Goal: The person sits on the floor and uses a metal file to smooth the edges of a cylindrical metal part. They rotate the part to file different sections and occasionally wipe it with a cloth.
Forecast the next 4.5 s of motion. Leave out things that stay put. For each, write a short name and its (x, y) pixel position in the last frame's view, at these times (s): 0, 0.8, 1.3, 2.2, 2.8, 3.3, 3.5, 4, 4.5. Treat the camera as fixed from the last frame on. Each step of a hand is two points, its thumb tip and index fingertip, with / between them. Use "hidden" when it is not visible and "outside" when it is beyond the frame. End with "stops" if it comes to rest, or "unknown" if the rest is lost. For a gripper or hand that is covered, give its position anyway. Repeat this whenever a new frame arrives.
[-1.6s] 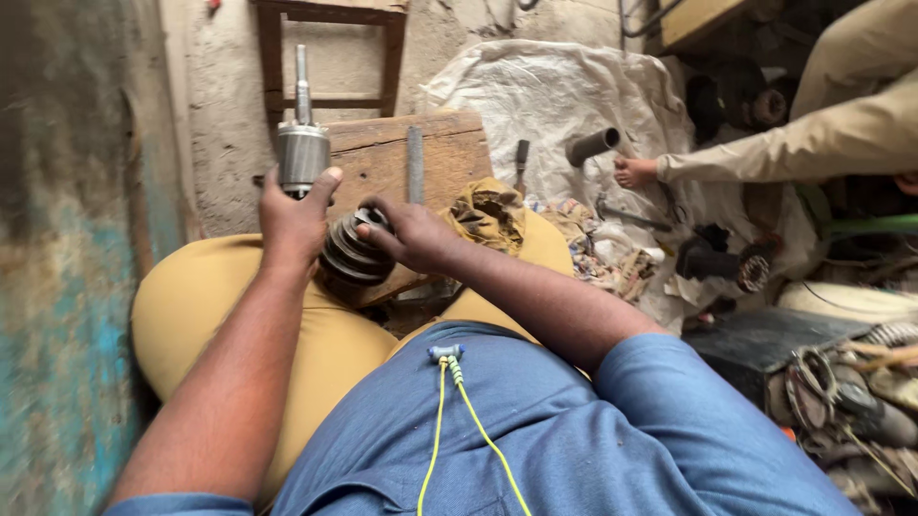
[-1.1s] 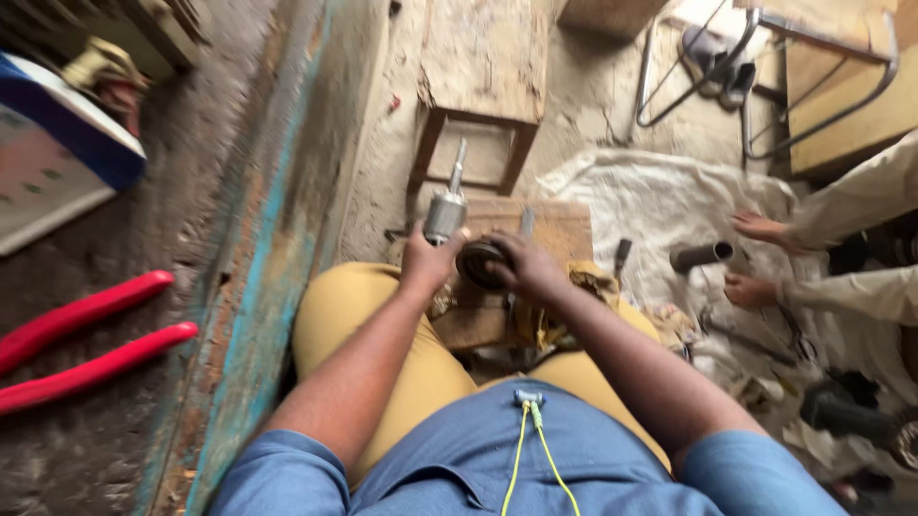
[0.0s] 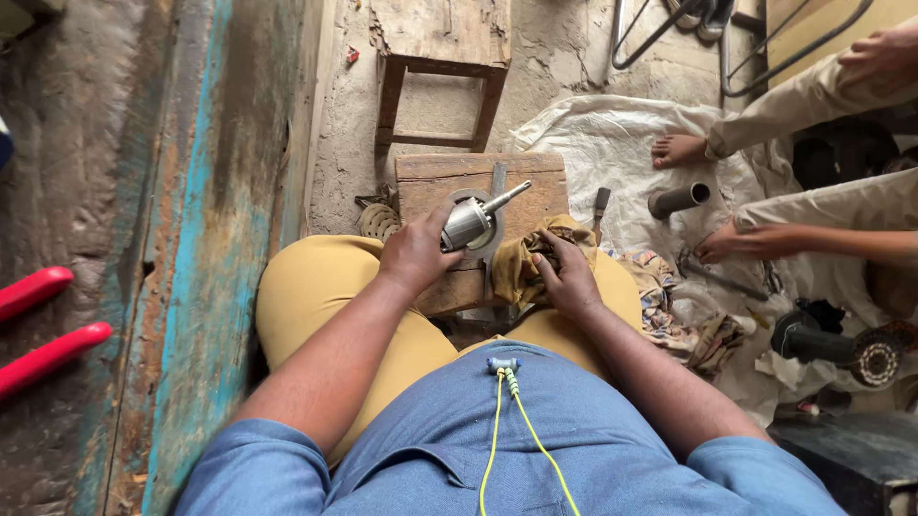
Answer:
flat metal file: (496, 215) (496, 215) (503, 214) (585, 251) (506, 223) (496, 229) (482, 210) (467, 199) (465, 204)
left hand: (462, 257)/(450, 197) (476, 258)/(460, 206) (479, 256)/(462, 202) (482, 255)/(463, 185) (489, 252)/(452, 182) (485, 254)/(439, 176) (478, 253)/(443, 181) stops
right hand: (535, 259)/(543, 232) (530, 272)/(539, 235) (488, 272)/(506, 238) (599, 294)/(589, 292) (536, 273)/(530, 240) (533, 287)/(522, 255) (518, 265)/(508, 232) (507, 257)/(493, 222) (502, 258)/(492, 227)

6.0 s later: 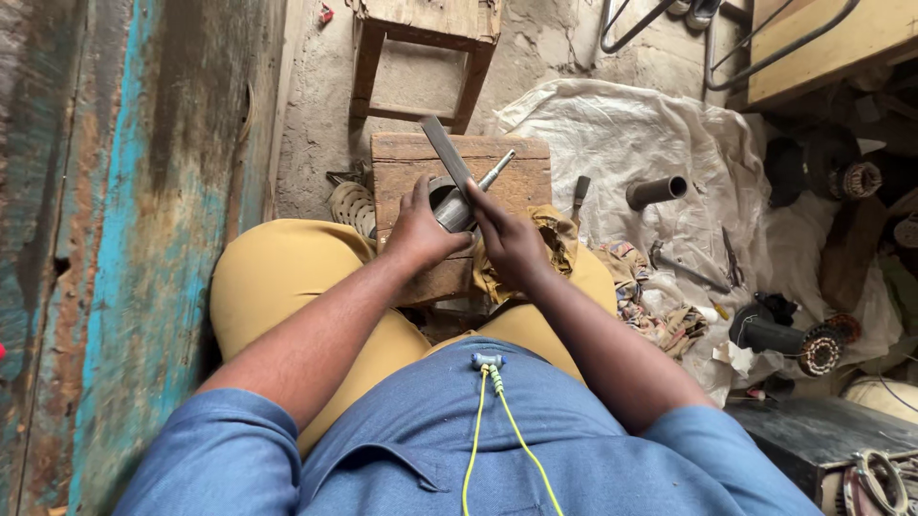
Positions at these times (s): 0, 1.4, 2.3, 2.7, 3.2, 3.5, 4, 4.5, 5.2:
flat metal file: (452, 162) (475, 201) (484, 212) (467, 203) (461, 211) (456, 173) (466, 176) (466, 180) (468, 203)
right hand: (479, 218)/(473, 184) (497, 254)/(490, 220) (508, 265)/(502, 225) (496, 261)/(486, 220) (494, 269)/(480, 228) (486, 236)/(474, 190) (487, 230)/(486, 187) (486, 233)/(488, 192) (495, 251)/(492, 211)

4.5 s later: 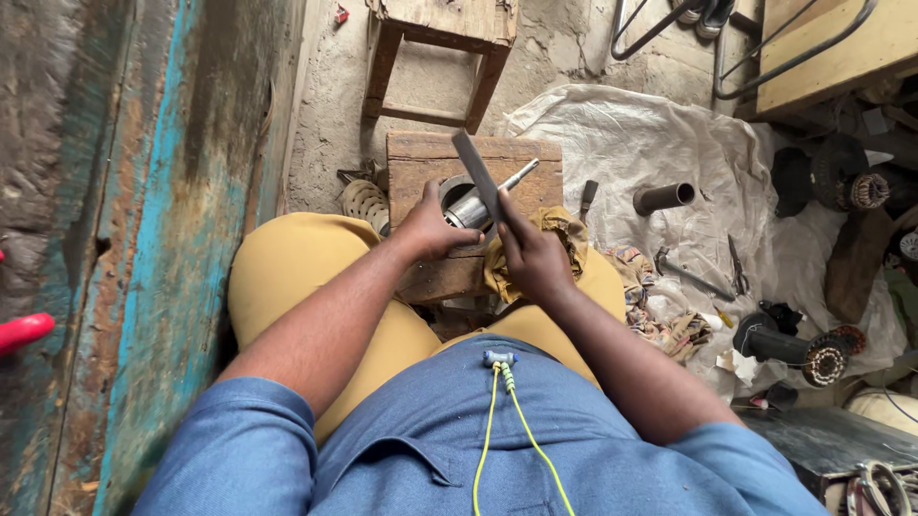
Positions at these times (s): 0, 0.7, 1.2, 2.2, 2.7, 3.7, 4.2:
flat metal file: (480, 176) (481, 199) (476, 208) (482, 205) (513, 181) (465, 198) (466, 202)
left hand: (480, 240)/(434, 173) (480, 241)/(436, 175) (481, 241)/(438, 173) (478, 241)/(436, 176) (483, 226)/(426, 179) (478, 244)/(422, 186) (477, 240)/(424, 199)
right hand: (499, 229)/(501, 188) (508, 247)/(506, 208) (507, 253)/(502, 216) (504, 246)/(502, 210) (527, 229)/(531, 197) (498, 252)/(490, 213) (494, 250)/(490, 210)

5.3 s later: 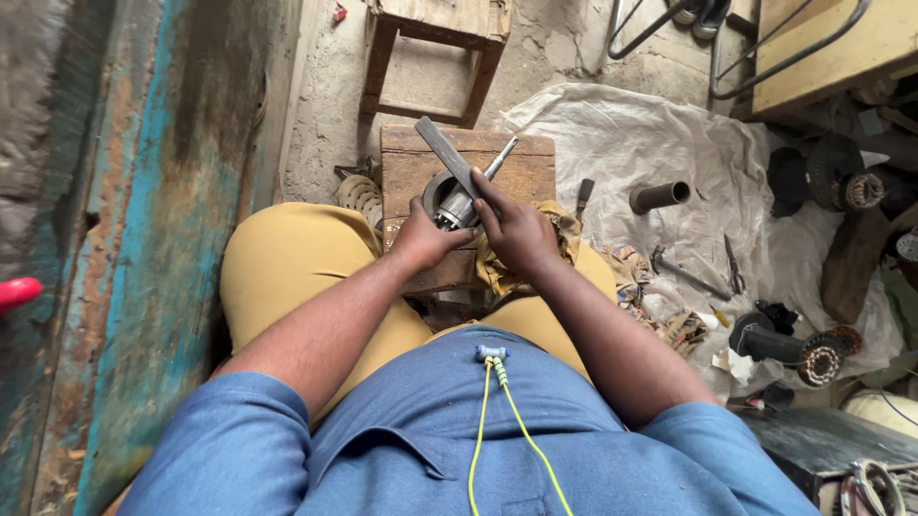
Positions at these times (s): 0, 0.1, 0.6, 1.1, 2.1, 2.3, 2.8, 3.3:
flat metal file: (450, 159) (455, 179) (453, 192) (460, 161) (472, 164) (493, 191) (458, 166) (459, 173)
right hand: (480, 212)/(477, 176) (481, 226)/(476, 191) (482, 238)/(479, 202) (486, 213)/(485, 179) (496, 211)/(491, 171) (518, 238)/(523, 196) (498, 219)/(484, 178) (500, 229)/(486, 186)

